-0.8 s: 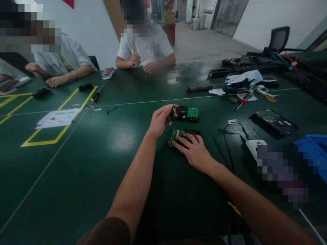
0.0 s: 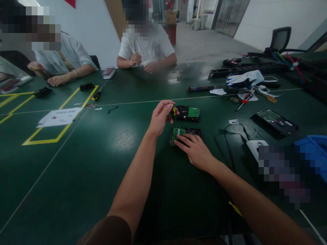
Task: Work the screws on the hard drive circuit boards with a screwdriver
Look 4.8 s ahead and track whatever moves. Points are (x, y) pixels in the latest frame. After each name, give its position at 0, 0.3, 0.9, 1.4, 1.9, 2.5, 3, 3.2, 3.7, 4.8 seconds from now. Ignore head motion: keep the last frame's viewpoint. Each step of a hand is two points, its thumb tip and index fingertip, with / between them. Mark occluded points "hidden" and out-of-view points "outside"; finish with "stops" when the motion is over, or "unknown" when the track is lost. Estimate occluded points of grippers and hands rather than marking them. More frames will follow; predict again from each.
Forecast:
black and yellow screwdriver: (173, 112) (174, 112) (170, 112) (172, 113) (174, 113) (178, 113) (182, 115) (181, 115) (176, 116) (176, 114)
left hand: (171, 105)/(173, 104) (172, 104)/(176, 105) (169, 102)/(173, 103) (171, 107)/(175, 106) (175, 114)/(176, 107) (178, 108)/(183, 108) (183, 109)/(188, 107) (182, 112)/(188, 109) (176, 111)/(183, 110) (179, 111)/(181, 109)

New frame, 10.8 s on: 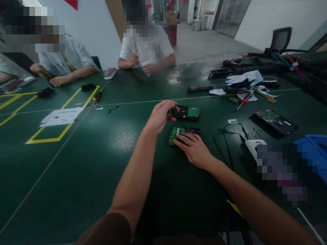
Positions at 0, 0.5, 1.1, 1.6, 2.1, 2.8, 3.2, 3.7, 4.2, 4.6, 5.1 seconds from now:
left hand: (174, 104)/(176, 104) (173, 103)/(176, 105) (178, 104)/(182, 105) (176, 105)/(179, 108) (175, 102)/(178, 104) (178, 105)/(178, 102) (176, 105)/(179, 107) (181, 104)/(181, 106) (181, 105)/(179, 106) (177, 104)/(180, 104) (182, 104)/(181, 106)

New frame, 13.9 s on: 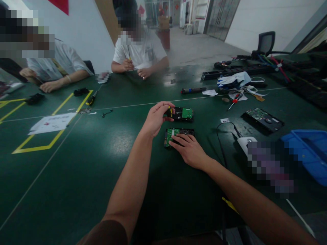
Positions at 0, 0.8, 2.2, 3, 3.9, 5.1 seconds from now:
black and yellow screwdriver: (169, 112) (171, 115) (170, 116) (171, 119) (173, 120) (169, 117)
left hand: (169, 106)/(173, 107) (174, 106)/(176, 108) (174, 105)/(175, 107) (175, 109)/(177, 112) (179, 110)/(180, 112) (170, 108)/(174, 110)
right hand: (180, 150)/(169, 143) (178, 148)/(169, 140) (177, 148)/(173, 134) stops

